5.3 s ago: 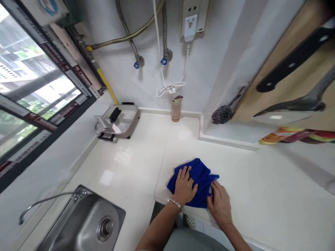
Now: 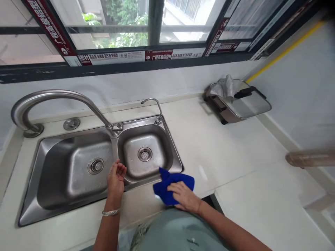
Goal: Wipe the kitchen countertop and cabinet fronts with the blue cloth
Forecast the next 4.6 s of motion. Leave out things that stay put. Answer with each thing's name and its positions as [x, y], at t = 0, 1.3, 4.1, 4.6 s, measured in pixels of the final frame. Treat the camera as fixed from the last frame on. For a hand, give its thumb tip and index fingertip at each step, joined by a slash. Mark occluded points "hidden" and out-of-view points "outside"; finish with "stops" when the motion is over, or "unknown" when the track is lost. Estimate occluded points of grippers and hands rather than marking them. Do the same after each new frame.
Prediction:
blue cloth: [173, 186] [170, 163] [170, 145] [189, 165]
right hand: [172, 204]/[173, 199] [177, 150]/[176, 154] [171, 157]/[168, 154] [191, 167]/[188, 163]

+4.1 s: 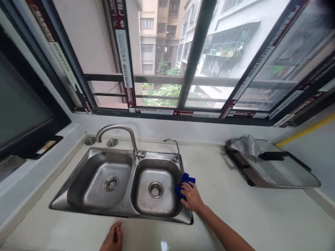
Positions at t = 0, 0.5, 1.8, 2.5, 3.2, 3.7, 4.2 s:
blue cloth: [185, 185] [204, 217] [174, 249] [187, 250] [122, 236] [193, 221] [196, 223]
right hand: [183, 200]/[181, 195] [204, 219]/[201, 214] outside outside outside [194, 242]/[191, 232] [197, 244]/[192, 229]

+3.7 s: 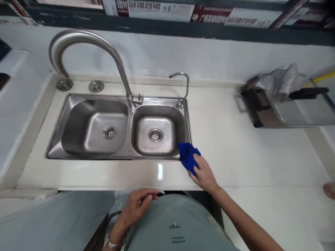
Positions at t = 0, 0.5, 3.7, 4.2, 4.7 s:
blue cloth: [189, 157] [191, 158] [193, 161] [193, 161] [196, 154]
left hand: [150, 196]/[156, 192] [173, 229]/[181, 240] [157, 198]/[156, 200] unknown
right hand: [189, 171]/[187, 165] [192, 172]/[189, 164] [185, 205]/[185, 208] [189, 191]/[186, 187] [198, 163]/[201, 154]

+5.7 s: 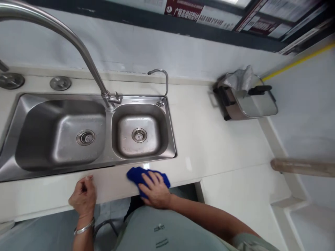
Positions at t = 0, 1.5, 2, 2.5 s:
blue cloth: [148, 179] hidden hidden [180, 103]
left hand: [87, 178]/[89, 177] [92, 187]/[98, 185] [92, 188]/[98, 187] [82, 187]/[88, 189]

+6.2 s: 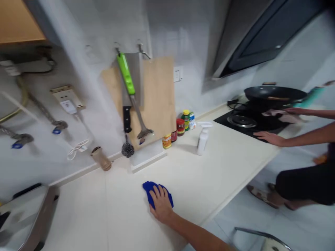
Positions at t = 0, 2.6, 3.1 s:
blue cloth: [157, 195] [245, 155] [218, 168]
right hand: [148, 208]/[149, 192] [235, 154]/[242, 150] [208, 169]/[212, 160]

